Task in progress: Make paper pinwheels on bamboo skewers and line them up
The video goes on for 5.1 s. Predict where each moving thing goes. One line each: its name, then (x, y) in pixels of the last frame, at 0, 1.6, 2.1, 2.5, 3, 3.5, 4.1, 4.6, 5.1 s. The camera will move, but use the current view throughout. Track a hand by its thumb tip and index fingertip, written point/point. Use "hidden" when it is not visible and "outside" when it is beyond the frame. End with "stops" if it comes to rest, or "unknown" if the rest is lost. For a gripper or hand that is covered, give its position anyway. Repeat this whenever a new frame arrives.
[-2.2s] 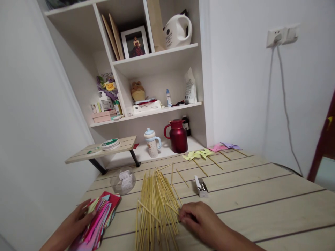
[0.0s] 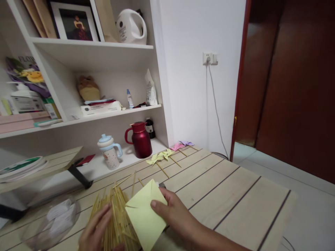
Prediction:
yellow paper square with diagonal slits: (147, 213) (149, 217) (149, 217) (149, 219) stops

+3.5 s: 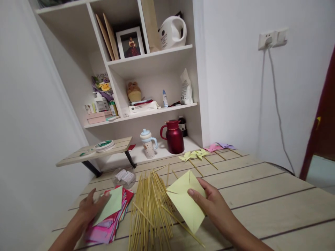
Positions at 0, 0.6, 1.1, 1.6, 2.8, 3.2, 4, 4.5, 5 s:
yellow paper square with diagonal slits: (187, 200) (187, 199) (187, 199) (188, 200) (186, 200) (183, 190) (180, 196) (179, 202) (174, 200)
stack of colored paper squares: (112, 212) (111, 212) (111, 212) (108, 214) (120, 198) stops
right hand: (189, 189)/(185, 184) (189, 189)/(184, 185) (188, 189)/(183, 184) (189, 189)/(183, 183) (188, 189)/(184, 185) (185, 188)/(183, 179) (185, 190)/(183, 181) (184, 196)/(182, 183) (185, 191)/(183, 181)

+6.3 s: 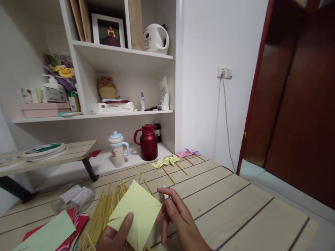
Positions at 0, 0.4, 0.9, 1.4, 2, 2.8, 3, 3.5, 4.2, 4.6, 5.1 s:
yellow paper square with diagonal slits: hidden hidden (152, 223) (152, 217) (142, 217) (145, 220) (144, 220) (148, 223) stops
right hand: (167, 198)/(156, 192) (171, 190)/(160, 201) (159, 211)/(169, 218) (161, 205)/(168, 205) (162, 216)/(160, 199) (157, 229)/(147, 227) (154, 234)/(148, 231) (151, 235)/(150, 230) (150, 239)/(151, 234) (152, 236)/(155, 235) (156, 219)/(153, 219)

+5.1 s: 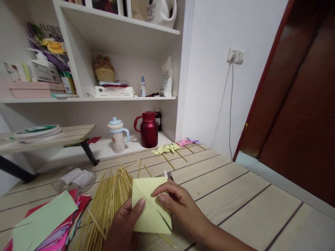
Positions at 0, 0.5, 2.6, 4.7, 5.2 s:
yellow paper square with diagonal slits: (151, 204) (144, 201) (148, 204) (148, 194) (145, 196)
left hand: (147, 197)/(151, 192) (138, 204)/(138, 198) (150, 203)/(141, 194) (151, 198)/(145, 193) (148, 200)/(144, 199)
right hand: (158, 201)/(154, 201) (153, 215)/(151, 208) (162, 203)/(160, 192) (151, 191)/(149, 189) (151, 192)/(152, 189)

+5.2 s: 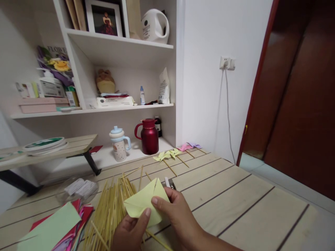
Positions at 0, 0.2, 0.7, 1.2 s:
yellow paper square with diagonal slits: (147, 204) (147, 209) (129, 205) (133, 209)
left hand: (150, 208)/(146, 207) (147, 208)/(147, 212) (132, 221)/(133, 210) (140, 217)/(137, 216)
right hand: (153, 199)/(153, 196) (161, 187)/(155, 192) (157, 203)/(161, 202) (155, 214)/(152, 217)

